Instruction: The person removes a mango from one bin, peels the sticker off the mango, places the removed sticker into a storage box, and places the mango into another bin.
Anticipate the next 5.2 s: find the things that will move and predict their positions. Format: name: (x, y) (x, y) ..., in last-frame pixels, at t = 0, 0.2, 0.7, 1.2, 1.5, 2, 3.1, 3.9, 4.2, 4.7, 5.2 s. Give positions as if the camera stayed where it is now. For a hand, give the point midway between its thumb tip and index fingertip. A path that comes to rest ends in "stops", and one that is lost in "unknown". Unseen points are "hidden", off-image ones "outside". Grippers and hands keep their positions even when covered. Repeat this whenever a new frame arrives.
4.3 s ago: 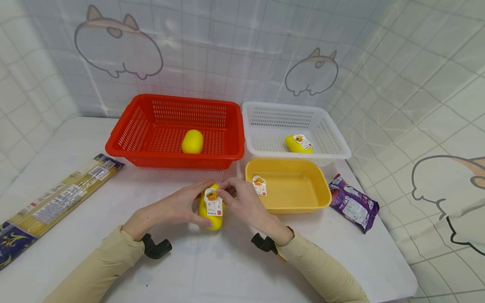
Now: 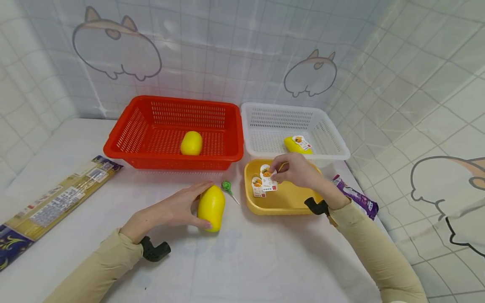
white fruit sticker: (268, 178) (270, 177) (274, 180) (275, 182) (276, 183) (276, 187) stops
right hand: (265, 178) (267, 177) (270, 181) (272, 182) (272, 184) (272, 188) (270, 190) (276, 189) (279, 187) (279, 187) (271, 186)

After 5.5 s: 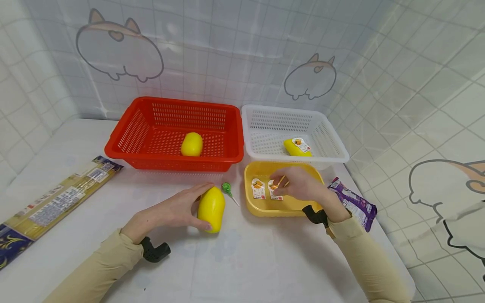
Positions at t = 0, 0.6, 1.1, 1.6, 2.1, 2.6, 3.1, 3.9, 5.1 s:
left hand: (207, 206) (207, 207) (208, 206) (207, 206) (208, 207) (207, 206) (205, 206) (159, 167) (103, 139)
right hand: (265, 188) (247, 189) (230, 191) (215, 195) (209, 203) (206, 200) (205, 201) (205, 201) (202, 203)

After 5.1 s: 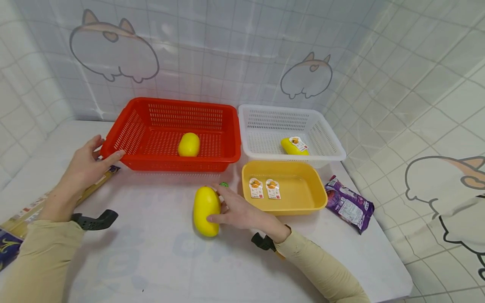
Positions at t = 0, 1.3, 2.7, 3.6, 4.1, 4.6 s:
yellow mango: (207, 211) (203, 214) (205, 149) (205, 130) (202, 131) (207, 134)
right hand: (199, 203) (194, 208) (199, 139) (197, 120) (195, 121) (201, 124)

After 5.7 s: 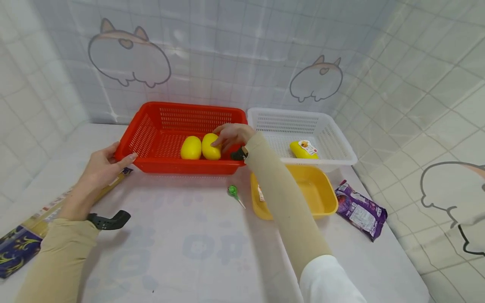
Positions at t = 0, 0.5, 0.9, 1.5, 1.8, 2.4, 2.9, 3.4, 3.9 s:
right hand: (204, 139) (201, 140) (200, 141) (200, 141) (200, 140) (200, 139) (199, 138) (201, 136) (205, 123)

